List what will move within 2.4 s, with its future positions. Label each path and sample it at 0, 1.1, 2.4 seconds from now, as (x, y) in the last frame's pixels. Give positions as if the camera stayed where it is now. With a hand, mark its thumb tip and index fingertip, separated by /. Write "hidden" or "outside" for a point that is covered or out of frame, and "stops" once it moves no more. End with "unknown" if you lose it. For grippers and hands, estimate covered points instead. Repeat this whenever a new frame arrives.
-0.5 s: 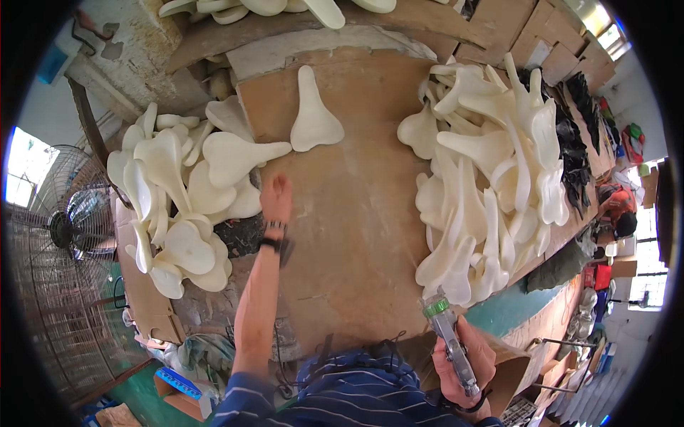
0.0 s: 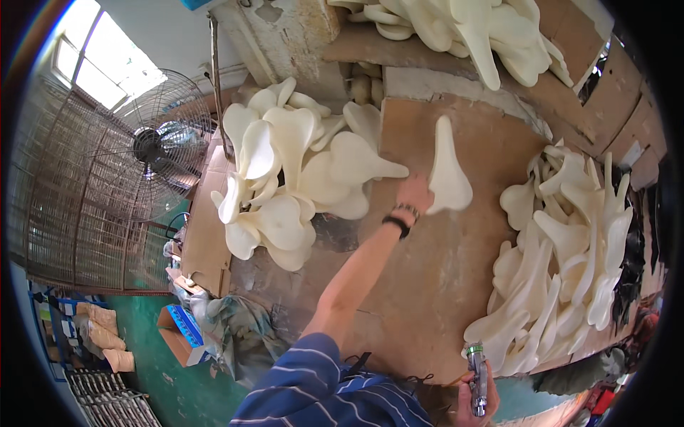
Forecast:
metal spray gun: (477, 379) (435, 335) (440, 319)
left hand: (425, 190)/(422, 182) (347, 310)/(351, 298) unknown
right hand: (464, 386)/(474, 372) (429, 348)/(448, 327) (419, 377)/(425, 373)

